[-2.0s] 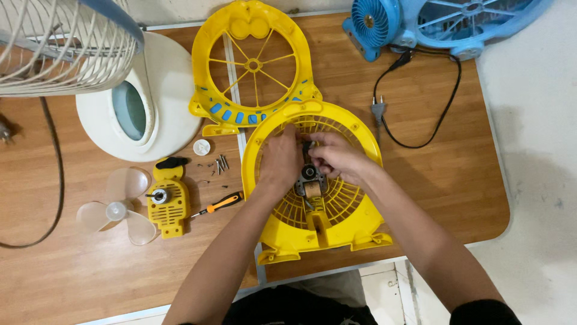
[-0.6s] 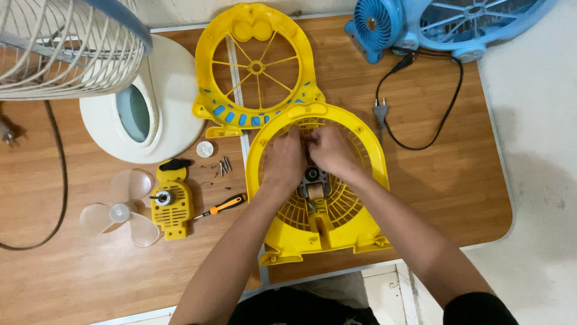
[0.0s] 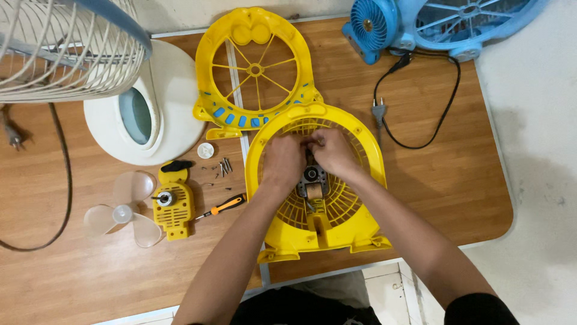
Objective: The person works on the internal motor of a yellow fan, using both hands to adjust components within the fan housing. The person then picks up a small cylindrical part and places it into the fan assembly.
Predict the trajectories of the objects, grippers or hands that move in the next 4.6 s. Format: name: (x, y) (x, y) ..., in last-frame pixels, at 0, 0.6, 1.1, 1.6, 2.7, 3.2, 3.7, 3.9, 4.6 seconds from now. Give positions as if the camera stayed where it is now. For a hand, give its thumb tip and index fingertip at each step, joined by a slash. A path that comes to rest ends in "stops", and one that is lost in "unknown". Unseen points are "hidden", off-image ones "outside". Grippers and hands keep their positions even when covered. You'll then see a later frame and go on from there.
left hand: (299, 147)/(301, 145) (300, 148)/(298, 147) (297, 150)/(292, 137) (293, 154)/(289, 138) (294, 152)/(294, 136) (295, 154)/(293, 139) (293, 153)/(291, 139) (293, 152)/(290, 138) (297, 152)/(298, 140)

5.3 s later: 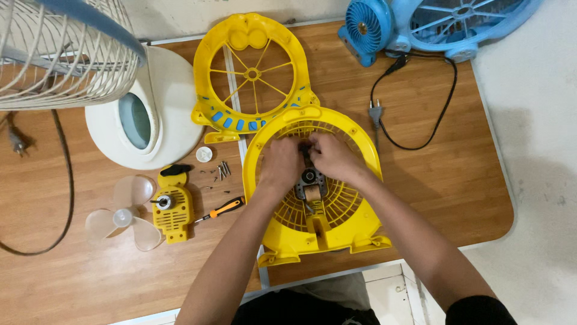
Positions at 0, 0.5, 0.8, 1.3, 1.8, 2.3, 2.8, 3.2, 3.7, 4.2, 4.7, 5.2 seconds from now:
left hand: (296, 154)/(300, 146) (300, 156)/(298, 151) (295, 158)/(294, 149) (298, 158)/(296, 153) (302, 155)/(309, 149) (300, 156)/(305, 149) (302, 145)/(302, 136) (306, 138)/(302, 134) (302, 138)/(298, 135) (302, 140)/(298, 137) (301, 141)/(299, 137) (299, 151)/(297, 145)

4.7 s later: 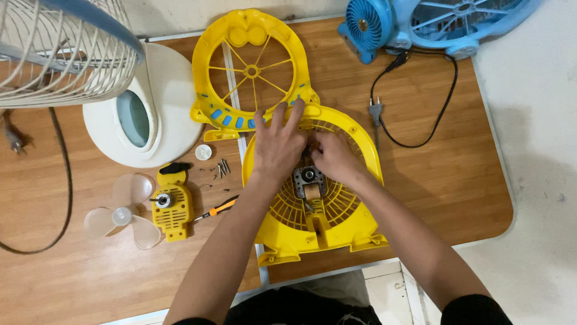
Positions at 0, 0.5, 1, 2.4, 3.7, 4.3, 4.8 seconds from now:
left hand: (301, 140)/(299, 136) (299, 150)/(297, 144) (293, 157)/(290, 153) (296, 159)/(294, 158) (292, 161)/(292, 159) stops

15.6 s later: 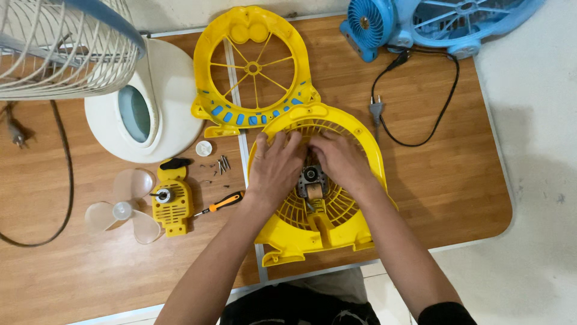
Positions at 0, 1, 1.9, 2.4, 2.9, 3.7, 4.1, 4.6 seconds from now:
left hand: (293, 160)/(297, 146) (291, 161)/(294, 149) (291, 166)/(291, 159) (291, 162)/(288, 161) (292, 159)/(292, 150) (292, 158)/(295, 142) (291, 160)/(292, 149) (290, 160)/(293, 149)

